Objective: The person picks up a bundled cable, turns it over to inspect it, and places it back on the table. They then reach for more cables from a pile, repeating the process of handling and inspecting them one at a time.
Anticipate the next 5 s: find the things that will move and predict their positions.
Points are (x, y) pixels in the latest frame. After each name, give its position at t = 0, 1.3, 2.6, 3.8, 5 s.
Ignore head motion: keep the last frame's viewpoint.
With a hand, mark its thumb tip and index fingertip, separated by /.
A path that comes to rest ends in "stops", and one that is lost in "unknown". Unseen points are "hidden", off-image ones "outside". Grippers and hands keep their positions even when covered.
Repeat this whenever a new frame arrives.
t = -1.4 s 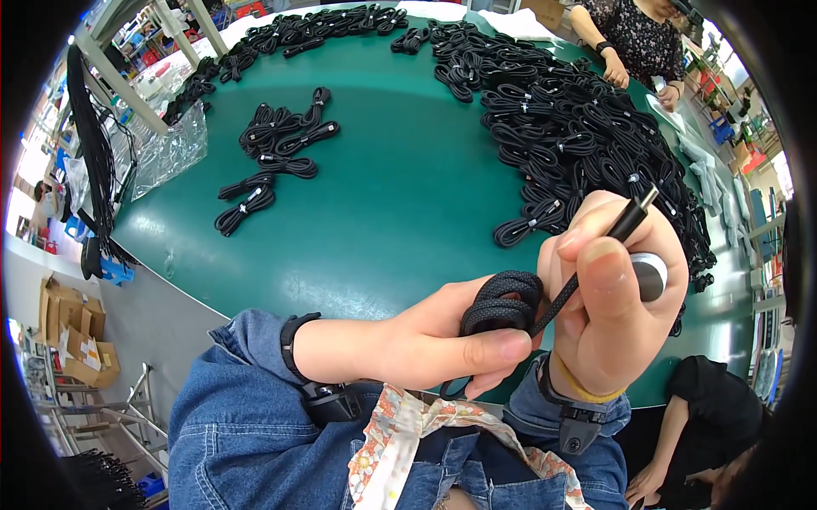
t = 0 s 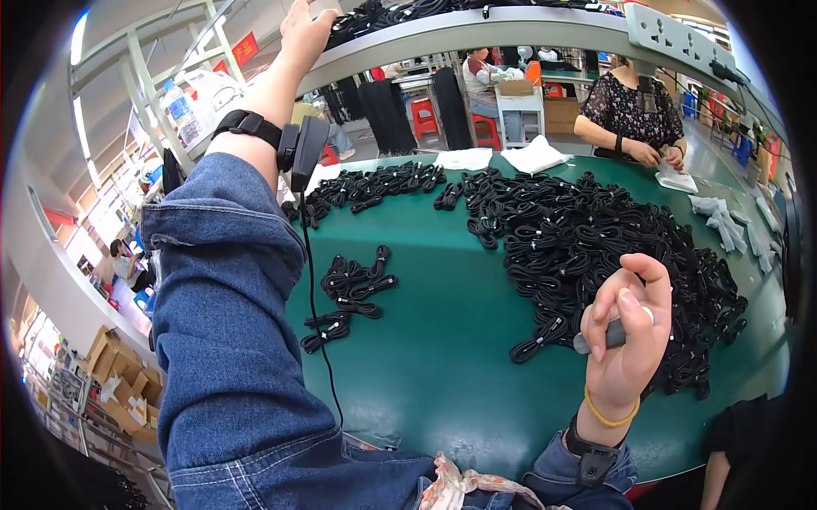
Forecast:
grey tool with white cap: (613, 333) (531, 329) (521, 363) (516, 363) (556, 345)
bundled black cable: (325, 337) (344, 356) (466, 361) (463, 366) hidden
left hand: (327, 9)/outside (377, 377)/(381, 360) (451, 368)/(453, 343) (425, 337)/(456, 371) (370, 298)/(355, 263)
right hand: (629, 292)/(624, 251) (516, 322)/(508, 307) (501, 352)/(496, 342) (504, 348)/(499, 355) (566, 324)/(546, 313)

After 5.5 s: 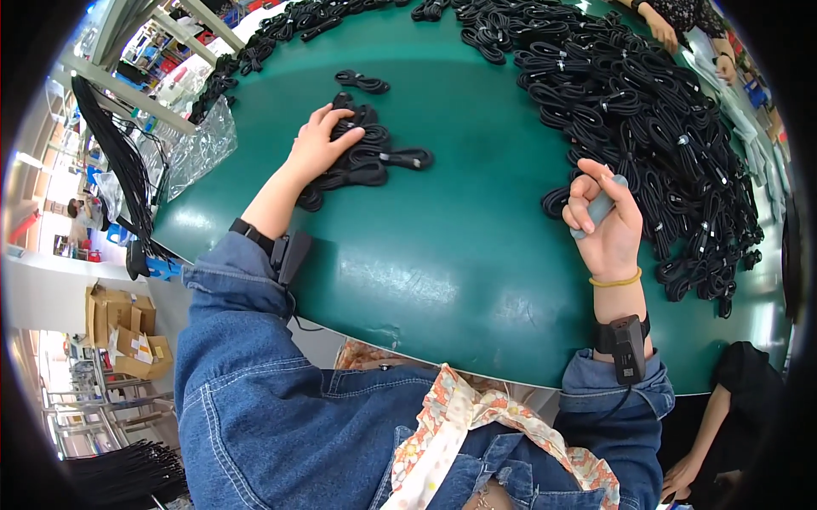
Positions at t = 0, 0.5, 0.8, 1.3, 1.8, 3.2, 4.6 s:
grey tool with white cap: (599, 207) (599, 204) (599, 205) (562, 226) (515, 283) (534, 259) (538, 259)
bundled black cable: (396, 158) (409, 193) (419, 198) (471, 238) (467, 232) (505, 206) (507, 202)
bundled black cable: (364, 135) (380, 160) (428, 185) (481, 175) (448, 162) (452, 201) (493, 197)
bundled black cable: (352, 176) (357, 207) stops
left hand: (359, 133)/(350, 113) (377, 176)/(373, 149) (408, 200)/(422, 172) (461, 236)/(501, 198) (432, 229)/(480, 179) (464, 239)/(485, 166) (470, 243)/(486, 168)
right hand: (610, 177)/(583, 162) (608, 176)/(582, 162) (607, 175)/(583, 162) (531, 224)/(516, 206) (478, 288)/(490, 262) (503, 246)/(493, 243) (496, 268)/(518, 219)

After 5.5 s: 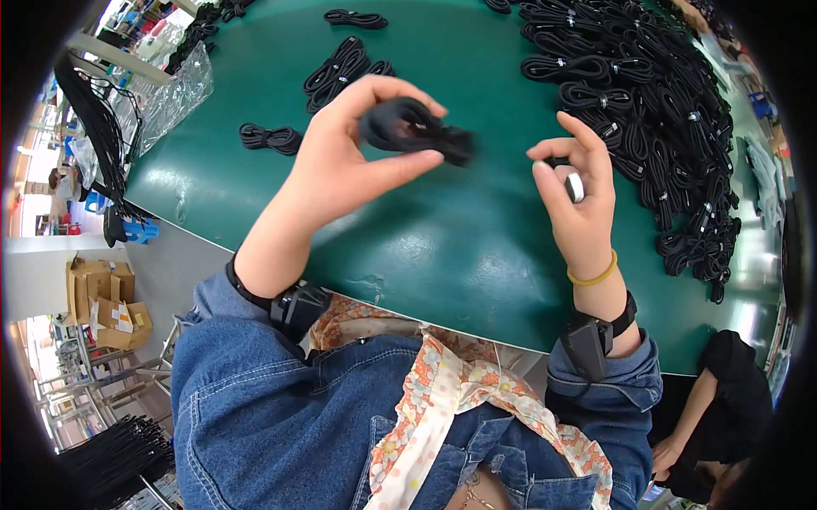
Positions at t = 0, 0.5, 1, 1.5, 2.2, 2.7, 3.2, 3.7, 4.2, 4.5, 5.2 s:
grey tool with white cap: (572, 187) (563, 213) (561, 220) (562, 218) (574, 189) (580, 189) (573, 185) (566, 179) (596, 183) (578, 172) (588, 181)
bundled black cable: (419, 133) (485, 147) (474, 151) (470, 139) (487, 152) (490, 152) (486, 152) (481, 180) hidden hidden hidden
bundled black cable: (373, 73) (373, 73) (373, 73) (373, 73) (373, 73) (373, 73) (373, 73) (373, 73) (364, 103) (429, 145) (494, 148)
left hand: (419, 160)/(427, 104) (477, 172)/(467, 119) (471, 178)/(455, 135) (458, 154)/(448, 121) (432, 107)/(473, 167) (447, 121)/(473, 156) (455, 124)/(470, 160) (435, 104)/(433, 111) (387, 127)/(363, 89) (429, 161)/(433, 123) (466, 182)/(469, 114)
right hand: (536, 172)/(563, 116) (512, 202)/(547, 142) (509, 212)/(535, 156) (519, 202)/(547, 152) (581, 150)/(541, 178) (574, 158)/(549, 162) (550, 160)/(538, 159) (531, 175)/(519, 163) (612, 137)/(590, 106) (560, 148)/(541, 129) (580, 149)/(549, 137)

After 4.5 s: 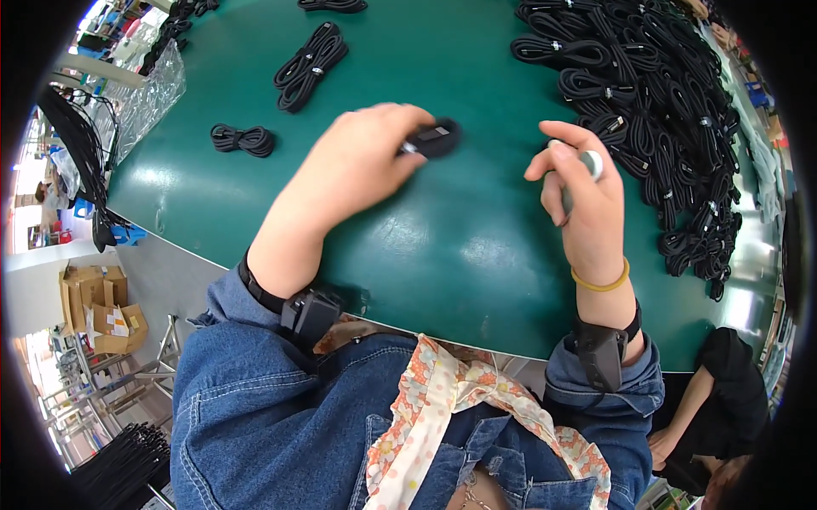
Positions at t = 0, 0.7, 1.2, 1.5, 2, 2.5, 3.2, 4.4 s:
grey tool with white cap: (583, 172) (596, 187) (594, 192) (597, 188) (593, 183) (587, 184) (592, 178) (575, 165)
bundled black cable: (415, 142) (493, 156) (484, 156) (486, 166) (484, 163) (484, 165) (481, 172) hidden
bundled black cable: (317, 71) (317, 71) (317, 71) (317, 71) (317, 71) (317, 71) (317, 71) (463, 165)
bundled black cable: (303, 54) (303, 54) (303, 54) (303, 54) (303, 54) (303, 54) (303, 54) (457, 124)
left hand: (417, 157)/(420, 114) (458, 185)/(461, 108) (453, 165)/(454, 131) (418, 104)/(442, 176) (392, 90)/(447, 169) (404, 98)/(449, 177) (404, 99)/(432, 104) (434, 174)/(446, 141)
right hand: (564, 146)/(542, 121) (589, 150)/(554, 134) (585, 157)/(552, 139) (574, 161)/(551, 164) (583, 150)/(548, 166) (573, 141)/(547, 176) (558, 153)/(539, 180) (555, 144)/(534, 146)

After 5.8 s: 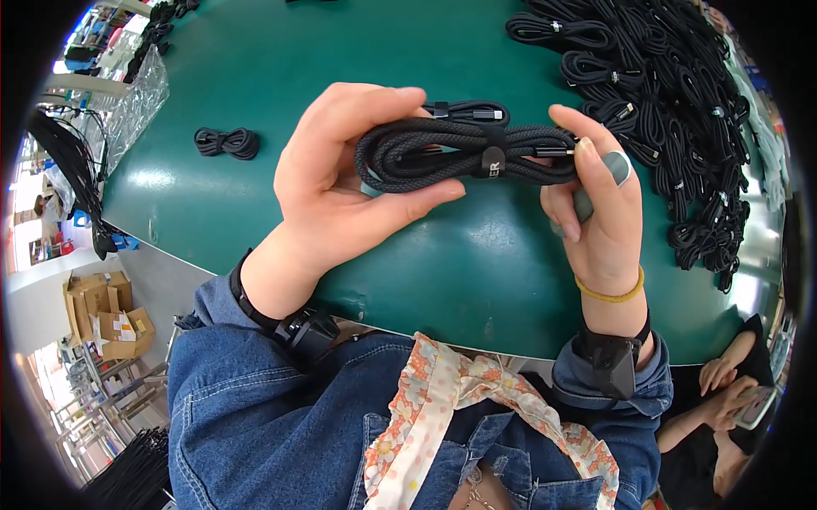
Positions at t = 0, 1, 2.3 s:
left hand: (440, 182)/(417, 101) (386, 88)/(431, 153) (426, 122)/(433, 117)
right hand: (577, 150)/(550, 125) (571, 141)/(543, 149) (565, 142)/(547, 146)

